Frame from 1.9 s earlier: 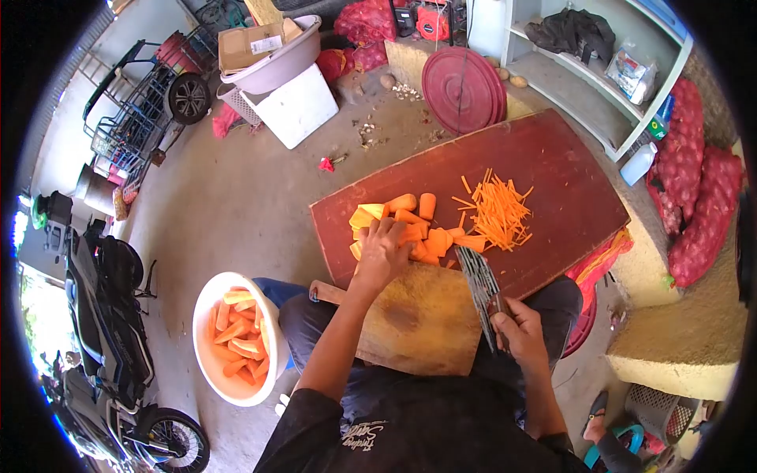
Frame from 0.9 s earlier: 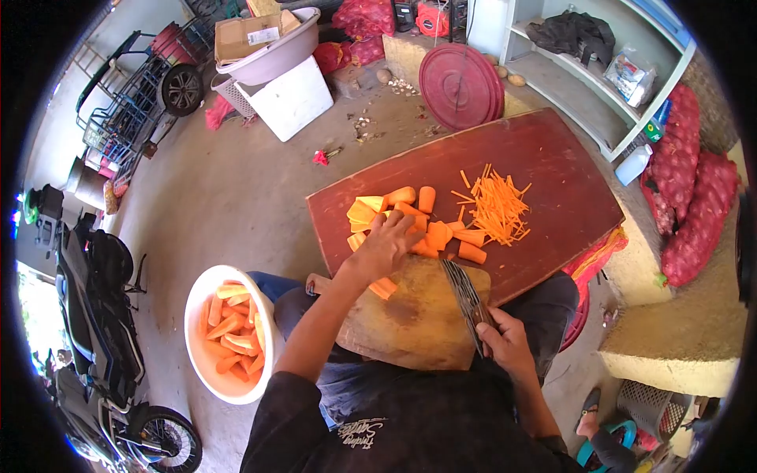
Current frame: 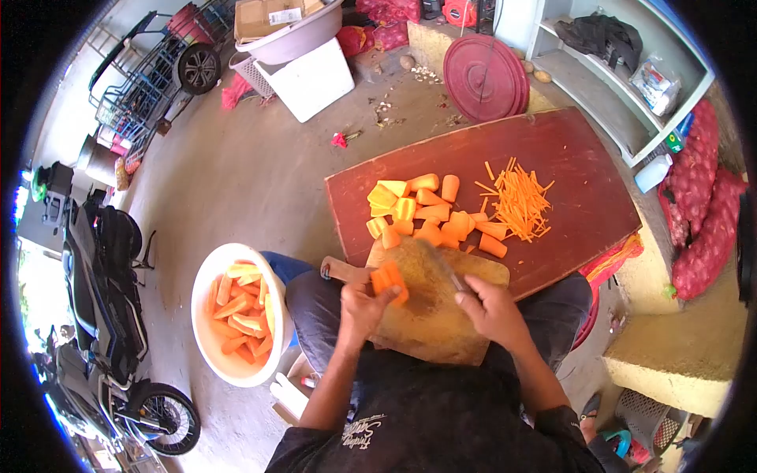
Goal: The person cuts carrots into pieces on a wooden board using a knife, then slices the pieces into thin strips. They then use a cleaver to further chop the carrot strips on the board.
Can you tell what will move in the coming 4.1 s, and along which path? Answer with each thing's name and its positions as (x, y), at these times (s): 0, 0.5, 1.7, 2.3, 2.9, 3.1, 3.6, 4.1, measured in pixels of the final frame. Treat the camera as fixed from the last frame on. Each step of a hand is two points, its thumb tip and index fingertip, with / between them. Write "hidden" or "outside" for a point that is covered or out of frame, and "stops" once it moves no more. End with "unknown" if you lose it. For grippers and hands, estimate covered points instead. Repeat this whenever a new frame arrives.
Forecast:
cleaver with wooden handle: (447, 272) (437, 294) (432, 299) (445, 304) (440, 311) (438, 315) (434, 319) (430, 318)
sliced carrot chunk: (390, 284) (413, 295) (411, 295) (416, 300) (417, 302) (418, 301) (412, 297) (410, 297)
left hand: (398, 287)/(387, 279) (419, 316)/(407, 284) (419, 312)/(404, 278) (421, 318)/(411, 285) (418, 322)/(412, 295) (418, 320)/(418, 302) stops
right hand: (457, 298)/(460, 292) (454, 319)/(452, 314) (448, 325)/(445, 307) (459, 334)/(458, 319) (455, 340)/(456, 324) (453, 342)/(452, 318) (448, 353)/(449, 330) (445, 352)/(444, 330)

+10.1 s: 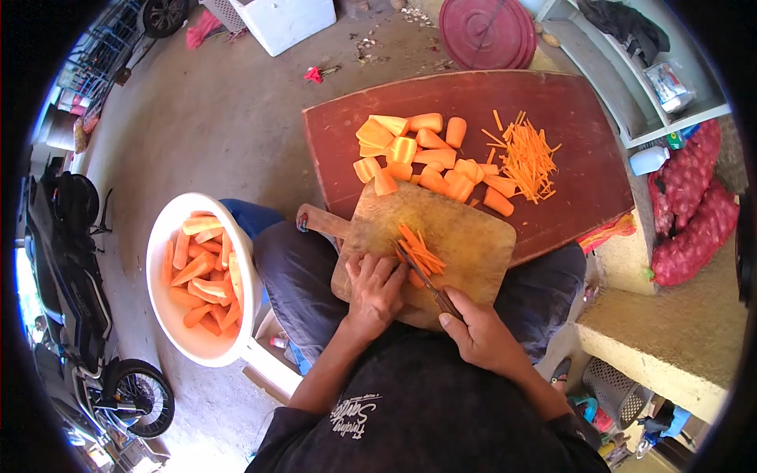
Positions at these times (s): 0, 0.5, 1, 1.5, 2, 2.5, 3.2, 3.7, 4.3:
cleaver with wooden handle: (431, 284) (424, 281) (424, 282) (424, 284) (424, 287) (422, 271) (446, 296) (446, 303) (438, 300)
left hand: (397, 284)/(405, 263) (396, 285)/(404, 261) (396, 286)/(403, 264) (396, 286)/(401, 263) (393, 283)/(398, 265) (395, 272)/(399, 264) (425, 289)/(429, 243) (407, 258)/(402, 228) (387, 245)/(390, 226)
right hand: (443, 315)/(441, 287) (437, 317)/(436, 292) (436, 317)/(436, 290) (436, 318)/(436, 289) (435, 319)/(432, 292) (437, 304)/(435, 291) (466, 327)/(454, 304) (476, 336)/(463, 312) (470, 331)/(464, 306)

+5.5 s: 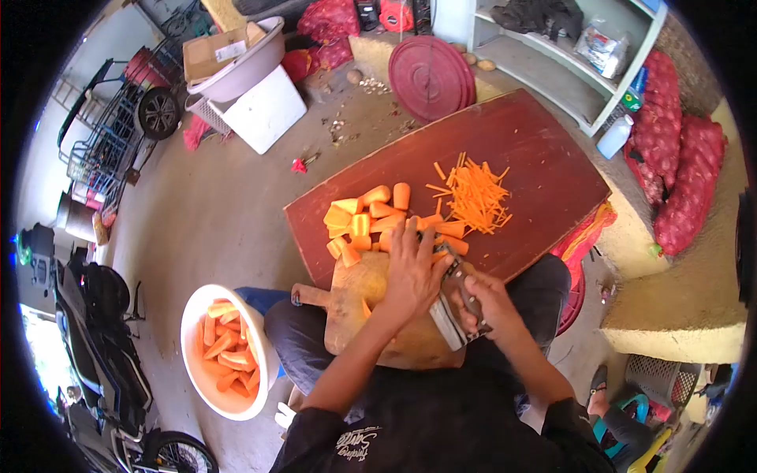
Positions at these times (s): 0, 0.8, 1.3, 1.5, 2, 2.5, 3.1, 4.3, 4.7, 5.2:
cleaver with wooden handle: (453, 302) (515, 220) (509, 221) (506, 226) (440, 312) (416, 329) (491, 257) (438, 331) (486, 278) (522, 233)
bunch of thin carrot strips: (435, 259) (490, 202) (481, 197) stops
few thin carrot strips: (367, 309) (367, 309) (367, 309) (367, 309) (367, 309) (385, 325) (401, 316) (394, 311) (453, 245) hidden
left hand: (449, 258)/(430, 225) (495, 202)/(483, 169) (472, 193)/(461, 160) (472, 195)/(467, 164) (379, 309)/(376, 287) (376, 330)/(377, 315) (448, 238)/(456, 220) (387, 320)/(390, 305) (433, 249)/(446, 235) (481, 213)/(499, 195)
right hand: (468, 278)/(456, 291) (525, 223)/(517, 219) (518, 229)/(512, 221) (519, 235)/(514, 226) (466, 322)/(454, 320) (434, 331)/(433, 342) (515, 260)/(502, 255) (459, 327)/(448, 331) (509, 276)/(495, 277) (536, 231)/(527, 230)

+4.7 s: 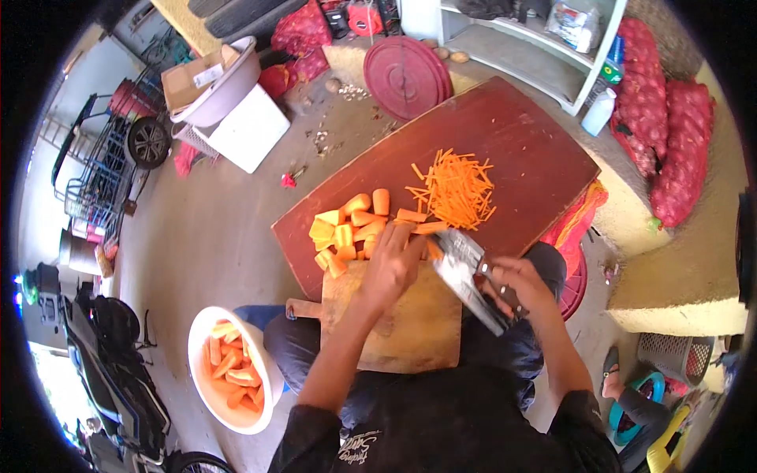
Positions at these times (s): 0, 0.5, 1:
cleaver with wooden handle: (471, 276) (504, 226) (461, 290)
left hand: (413, 252)/(424, 237) (461, 209)/(477, 189) (391, 266)/(388, 254)
right hand: (494, 271)/(481, 274) (518, 222)/(509, 222) (487, 286)/(475, 287)

